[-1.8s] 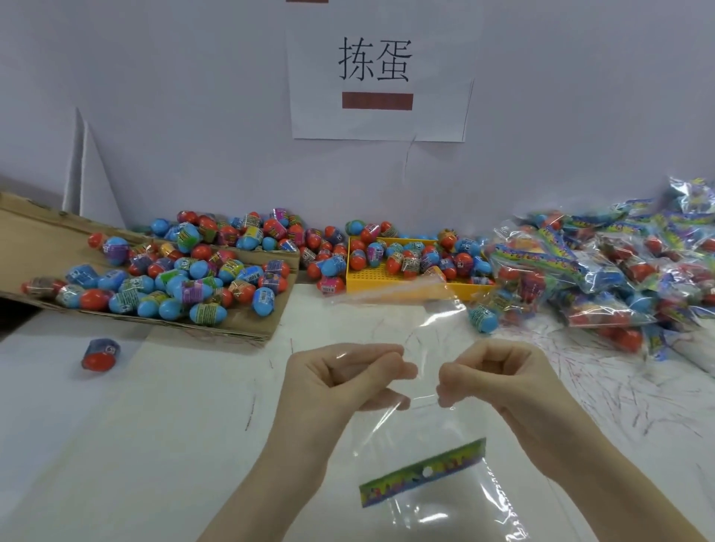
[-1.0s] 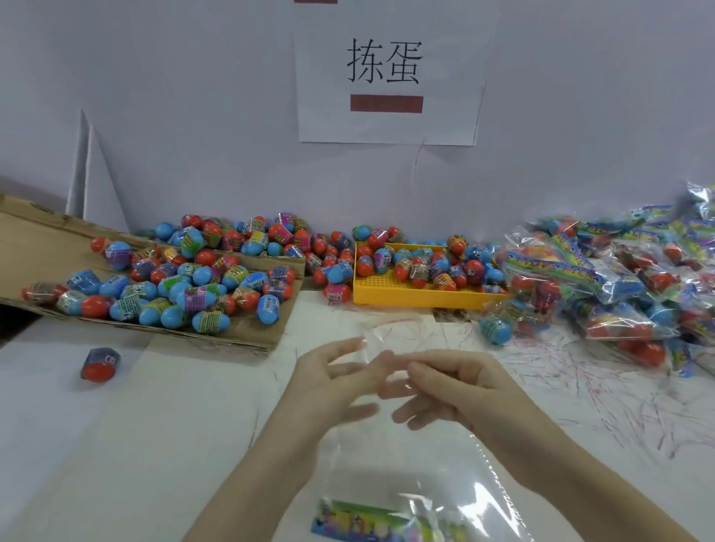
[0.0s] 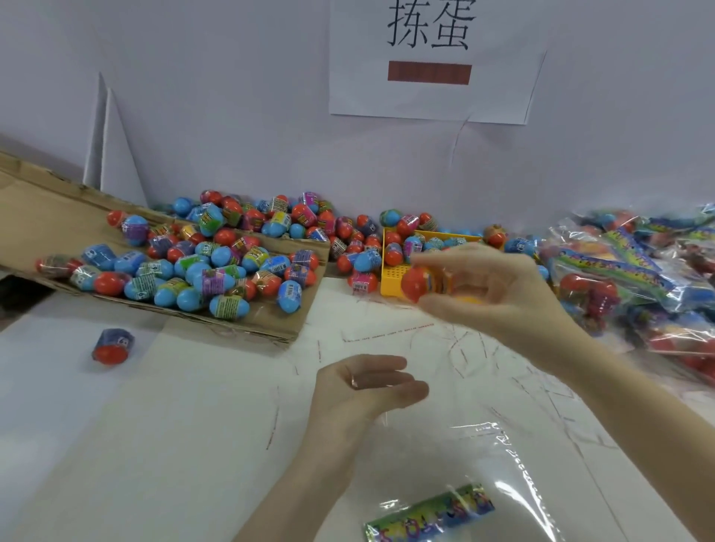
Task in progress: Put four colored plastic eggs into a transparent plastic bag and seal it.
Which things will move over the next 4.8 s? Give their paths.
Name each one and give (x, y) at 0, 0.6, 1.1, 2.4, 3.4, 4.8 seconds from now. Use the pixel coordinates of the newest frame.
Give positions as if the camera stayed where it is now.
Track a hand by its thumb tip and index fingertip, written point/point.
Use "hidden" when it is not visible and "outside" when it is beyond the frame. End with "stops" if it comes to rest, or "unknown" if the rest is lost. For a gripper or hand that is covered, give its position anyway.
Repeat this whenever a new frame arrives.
transparent plastic bag with colorful header: (411, 447) (415, 442) (428, 448) (425, 442) (413, 425) (420, 433)
red egg with orange label: (425, 283) (413, 358) (392, 379) (400, 428) (393, 421) (402, 434)
blue plastic egg: hidden hidden hidden (393, 323) (423, 410) (432, 419)
left hand: (428, 393)/(412, 363) (454, 407)/(434, 381) (442, 388)/(435, 363) (433, 397)/(422, 356) (418, 381)/(405, 346) (435, 401)/(415, 349)
right hand: (417, 302)/(405, 256) (404, 379)/(384, 337) (392, 364)/(368, 354) (393, 335)/(370, 313) (382, 297)/(387, 309) (398, 368)/(367, 358)

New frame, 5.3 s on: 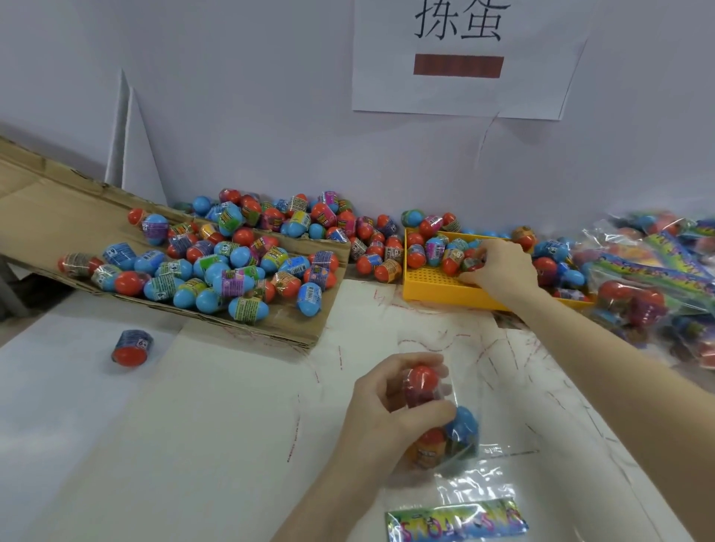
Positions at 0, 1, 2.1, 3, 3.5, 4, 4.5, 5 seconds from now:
transparent plastic bag with colorful header: (449, 447) (447, 452) (457, 470) (457, 472) (466, 455) (466, 458) (457, 463) (453, 466)
red egg with orange label: (428, 447) (427, 451) (436, 475) (433, 476) (445, 459) (443, 462) (438, 462) (432, 461)
blue plastic egg: (461, 431) (464, 444) (477, 475) (474, 474) (481, 447) (482, 456) (480, 478) (472, 472)
red egg with pink label: (421, 386) (422, 388) (445, 421) (440, 420) (445, 407) (447, 411) (443, 412) (441, 410)
red egg with green label: (473, 263) (468, 381) (484, 429) (480, 421) (480, 399) (488, 407) (502, 427) (492, 425)
left hand: (459, 417)/(458, 363) (458, 418)/(459, 362) (428, 363)/(446, 359) (415, 367)/(448, 372) (402, 361)/(431, 358) (405, 359)/(434, 357) (416, 358)/(437, 346) (442, 397)/(435, 377)
right hand: (457, 263)/(475, 250) (452, 372)/(420, 355) (424, 358)/(417, 352) (457, 317)/(467, 337) (625, 343)/(606, 270) (636, 308)/(595, 282) (503, 403)/(476, 356) (497, 401)/(484, 378)

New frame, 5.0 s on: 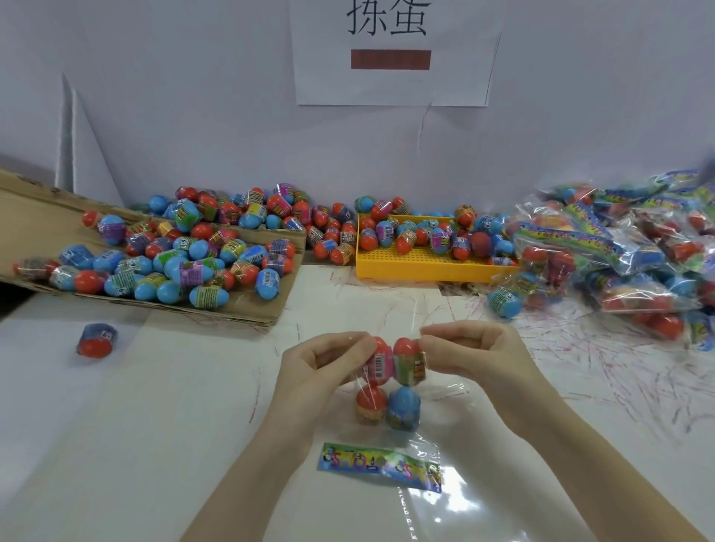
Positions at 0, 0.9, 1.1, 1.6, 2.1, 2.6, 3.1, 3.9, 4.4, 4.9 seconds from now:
transparent plastic bag with colorful header: (388, 405) (398, 398) (391, 398) (401, 414) (403, 424) (404, 445) (404, 442) (405, 451) (406, 426) (406, 435)
red egg with orange label: (371, 403) (381, 400) (375, 401) (384, 416) (386, 427) (386, 449) (385, 446) (385, 462) (387, 431) (387, 443)
blue plastic egg: (403, 408) (414, 397) (408, 402) (418, 414) (421, 419) (421, 436) (419, 433) (424, 452) (422, 416) (425, 434)
red egg with pink label: (378, 361) (368, 356) (367, 357) (372, 370) (375, 378) (372, 398) (373, 394) (382, 405) (373, 379) (384, 389)
red egg with green label: (408, 361) (402, 351) (401, 355) (406, 365) (408, 372) (406, 388) (405, 384) (418, 399) (407, 364) (417, 378)
left hand: (373, 348)/(374, 336) (351, 341)/(360, 332) (349, 338)/(361, 335) (353, 357)/(360, 345) (344, 367)/(359, 356) (347, 396)/(357, 390) (360, 396)/(356, 383) (379, 391)/(371, 363) (386, 376)/(387, 384) (401, 378)/(402, 372)
right hand: (422, 348)/(415, 332) (432, 342)/(422, 339) (430, 346)/(422, 323) (430, 352)/(427, 340) (436, 357)/(432, 359) (436, 381)/(443, 386) (447, 372)/(440, 378) (405, 416)/(383, 380) (421, 381)/(406, 349) (408, 398)/(381, 343)

